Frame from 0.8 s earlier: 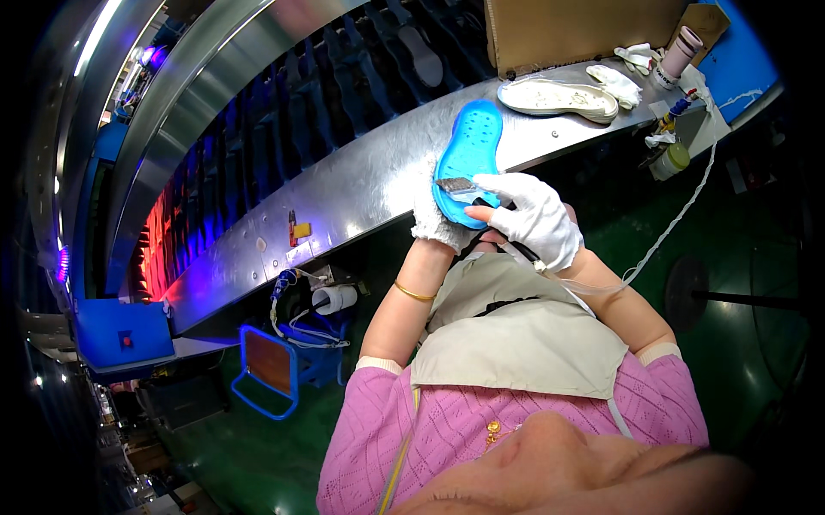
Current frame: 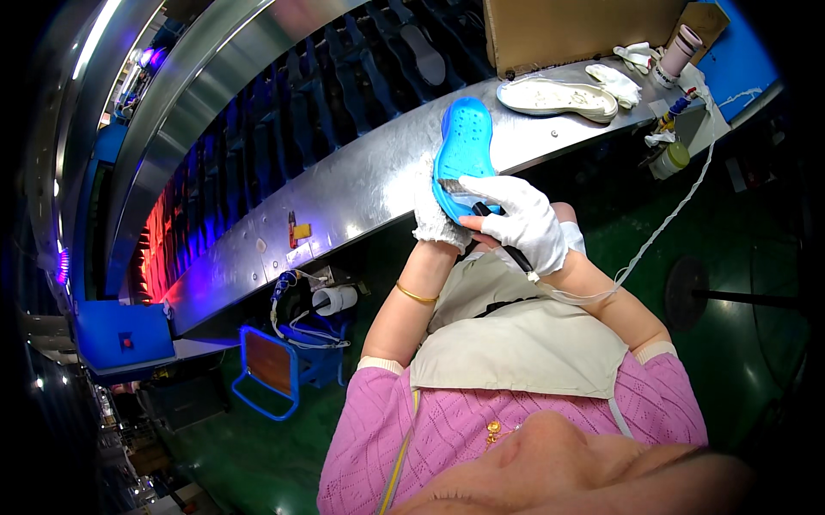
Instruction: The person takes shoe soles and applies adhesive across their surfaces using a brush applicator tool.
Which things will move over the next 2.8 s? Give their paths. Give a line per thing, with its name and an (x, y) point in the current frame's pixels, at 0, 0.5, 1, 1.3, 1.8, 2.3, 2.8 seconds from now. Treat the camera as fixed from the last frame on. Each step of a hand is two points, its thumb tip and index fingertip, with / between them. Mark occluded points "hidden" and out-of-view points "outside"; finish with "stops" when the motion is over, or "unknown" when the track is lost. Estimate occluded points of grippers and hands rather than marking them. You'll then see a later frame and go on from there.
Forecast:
blue shoe sole: (464, 158) (469, 164) (469, 171) (450, 154) outside outside hidden
black-handled glue brush with hose: (482, 210) (512, 204) (514, 246) (566, 159) (554, 133) (559, 106) (572, 97)
left hand: (421, 159)/(471, 150) (423, 159)/(471, 149) (432, 161)/(483, 158) (409, 148)/(464, 139) outside (393, 196)/(386, 172) (391, 202)/(384, 189)
right hand: (479, 234)/(469, 215) (506, 222)/(508, 195) (510, 251)/(499, 220) (576, 159)/(573, 120) (565, 124)/(562, 107) (569, 97)/(563, 95) (581, 116)/(586, 114)

